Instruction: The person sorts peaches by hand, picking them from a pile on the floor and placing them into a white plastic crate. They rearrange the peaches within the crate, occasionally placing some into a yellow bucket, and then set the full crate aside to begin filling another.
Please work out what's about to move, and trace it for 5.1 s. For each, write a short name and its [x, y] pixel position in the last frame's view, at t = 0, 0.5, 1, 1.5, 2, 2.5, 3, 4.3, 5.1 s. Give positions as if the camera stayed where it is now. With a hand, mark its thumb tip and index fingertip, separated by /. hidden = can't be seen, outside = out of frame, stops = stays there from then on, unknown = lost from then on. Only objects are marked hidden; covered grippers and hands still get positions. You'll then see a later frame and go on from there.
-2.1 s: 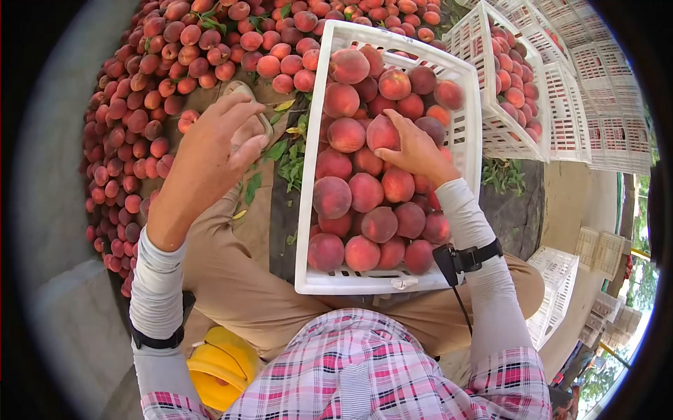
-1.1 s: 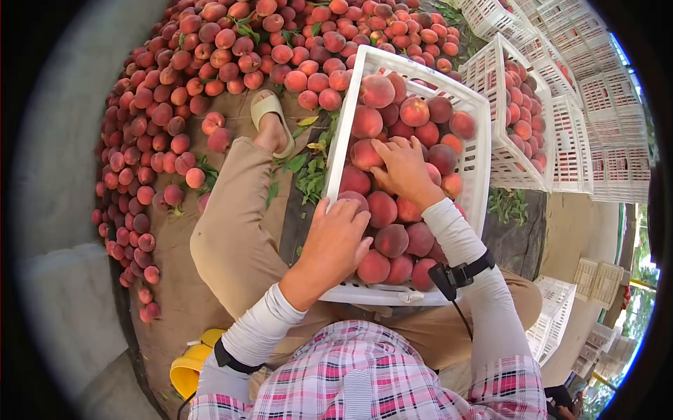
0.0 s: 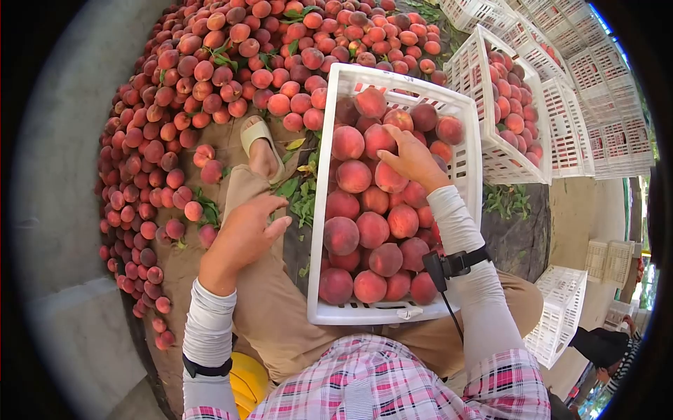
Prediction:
orange-red peach: [370, 103] [370, 103] [368, 100] [352, 109] [354, 110] [353, 108] [354, 109] [383, 104] [383, 103]
red peach with yellow patch: [397, 122] [397, 122] hidden hidden hidden [397, 122] [386, 108] [425, 114] [406, 113]
left hand: [286, 220]/[283, 202] [311, 150]/[297, 132] [338, 129]/[325, 125] [337, 128]/[324, 122] [348, 124]/[340, 93] [360, 142]/[355, 110] [360, 141]/[351, 107] [373, 128]/[391, 97] [369, 124]/[387, 95]
right hand: [381, 157]/[388, 125] [379, 151]/[392, 136] [359, 112]/[378, 95] [355, 123]/[366, 98] [356, 109]/[363, 91] [400, 136]/[404, 110] [387, 120]/[397, 94] [432, 94]/[438, 86] [406, 116]/[417, 100]

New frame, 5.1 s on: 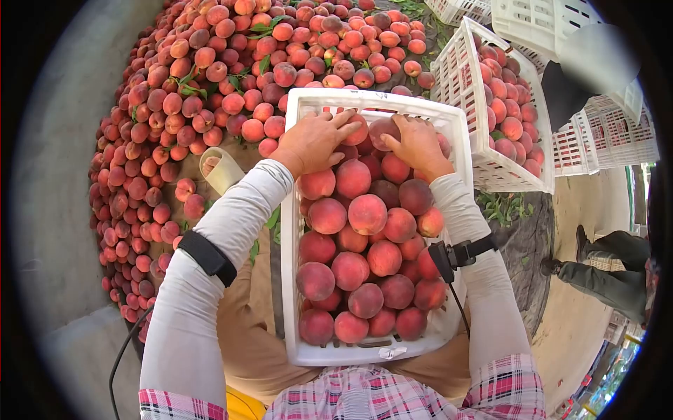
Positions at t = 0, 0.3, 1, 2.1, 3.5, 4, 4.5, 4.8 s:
white plastic crate: [375, 225] [368, 221] [367, 219] hidden [373, 226] [373, 225] [375, 216] [383, 198]
orange-red peach: [352, 129] [347, 136] [335, 128] hidden [352, 126] [352, 125] [349, 119] [349, 119]
rosy red peach: [440, 146] [440, 146] hidden [415, 149] [384, 164] stops
right hand: [383, 139]/[396, 117] [380, 148]/[397, 126] [395, 148]/[415, 122] [411, 162]/[428, 134] [382, 169]/[402, 141] [445, 171]/[467, 155] [460, 221]/[466, 213] [464, 202]/[470, 196]

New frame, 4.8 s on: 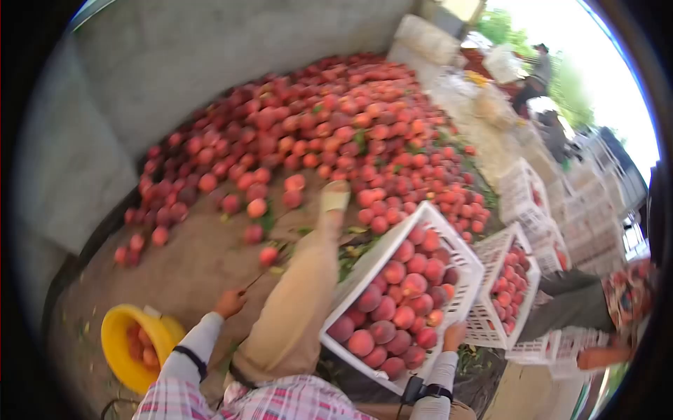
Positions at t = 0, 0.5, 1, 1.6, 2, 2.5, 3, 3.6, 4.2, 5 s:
white plastic crate: [404, 297] [423, 295] [434, 296] [421, 310] [415, 312] [405, 307] stops
dark red peach with leaf: [253, 233] [253, 233] [253, 233] [253, 233] [254, 229] [268, 211] [398, 296] [452, 274] stops
left hand: [245, 297]/[245, 291] [246, 367]/[245, 365] [249, 352]/[250, 348] [244, 251]/[239, 243] [258, 228]/[251, 227] [254, 206]/[276, 207] [388, 328]/[388, 290] [381, 324]/[390, 310] [379, 321]/[388, 311] [375, 321]/[386, 308]
right hand: [455, 322]/[459, 322] [465, 314]/[465, 314] [469, 320]/[473, 319] [468, 327]/[475, 327] [468, 330]/[474, 330] [455, 324]/[467, 325] [403, 302]/[413, 290] [454, 272]/[463, 274] [453, 273]/[466, 267] [464, 299]/[475, 292]

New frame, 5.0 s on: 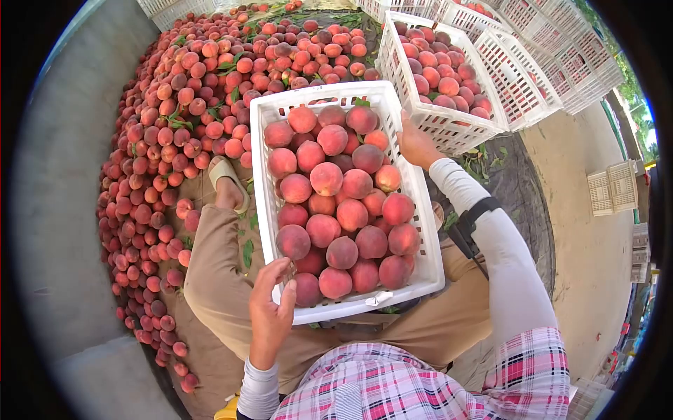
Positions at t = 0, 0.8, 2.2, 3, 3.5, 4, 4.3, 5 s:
left hand: [292, 285]/[287, 262] [174, 239]/[175, 210] [309, 156]/[309, 140] [321, 157]/[333, 127] [322, 157]/[333, 127] [352, 129]/[367, 106] [351, 136]/[366, 108] [350, 151]/[363, 108]
right hand: [398, 133]/[404, 114] [400, 139]/[407, 118] [332, 151]/[335, 125] [363, 132]/[360, 109] [356, 121]/[368, 103] [360, 115]/[363, 97] [387, 141]/[378, 131] [381, 133]/[375, 126]

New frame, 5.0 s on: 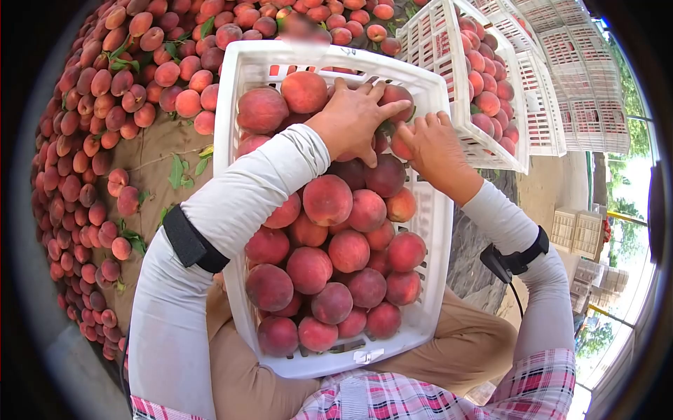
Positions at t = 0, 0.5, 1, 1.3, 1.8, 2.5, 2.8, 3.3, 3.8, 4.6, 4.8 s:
small orange peach: [404, 143] [197, 45] hidden hidden hidden hidden hidden hidden hidden hidden hidden
large pink peach: hidden hidden hidden hidden hidden [81, 204] [81, 204] [70, 191] [63, 176] [404, 151] [409, 139]
left hand: [364, 158]/[404, 104] [362, 160]/[399, 109] [363, 152]/[407, 102] [364, 154]/[404, 103] [370, 162]/[404, 104] [381, 164]/[398, 103] [325, 79]/[328, 28] [72, 193]/[66, 206] [53, 178]/[65, 168] [410, 173]/[400, 124] [405, 160]/[419, 115]
right hand: [412, 145]/[408, 132] [420, 105]/[423, 65] [411, 203]/[405, 169] [414, 203]/[410, 168] [403, 156]/[408, 102] [402, 121]/[413, 100] [408, 119]/[419, 95] [428, 122]/[433, 97] [416, 122]/[424, 97] [410, 105]/[413, 98] [413, 96]/[410, 107]

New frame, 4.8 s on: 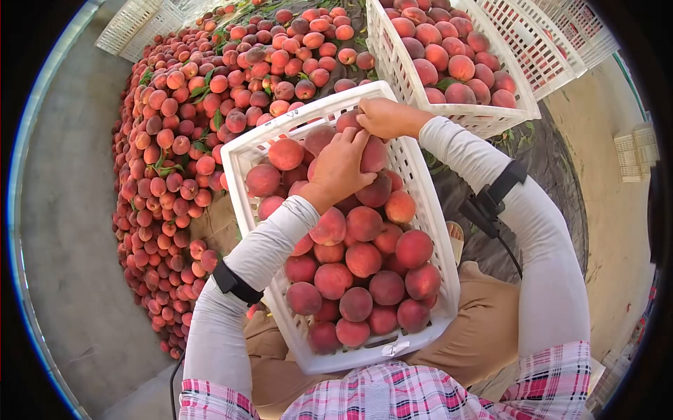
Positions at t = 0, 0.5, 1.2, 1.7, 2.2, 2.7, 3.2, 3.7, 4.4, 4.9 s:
left hand: [373, 172]/[365, 130] [351, 134]/[358, 115] [340, 147]/[359, 125] [335, 147]/[357, 124] [362, 157]/[366, 137] [366, 171]/[363, 140] [370, 175]/[364, 137] [370, 176]/[362, 127] [369, 178]/[360, 125] [346, 153]/[343, 114]
right hand: [355, 117]/[364, 125] [363, 123]/[363, 116] [362, 151]/[384, 132] [387, 187]/[394, 172] [371, 201]/[364, 186] [367, 213]/[352, 195] [391, 169]/[370, 141] [380, 164]/[372, 128] [386, 167]/[383, 146] [391, 146]/[388, 121]

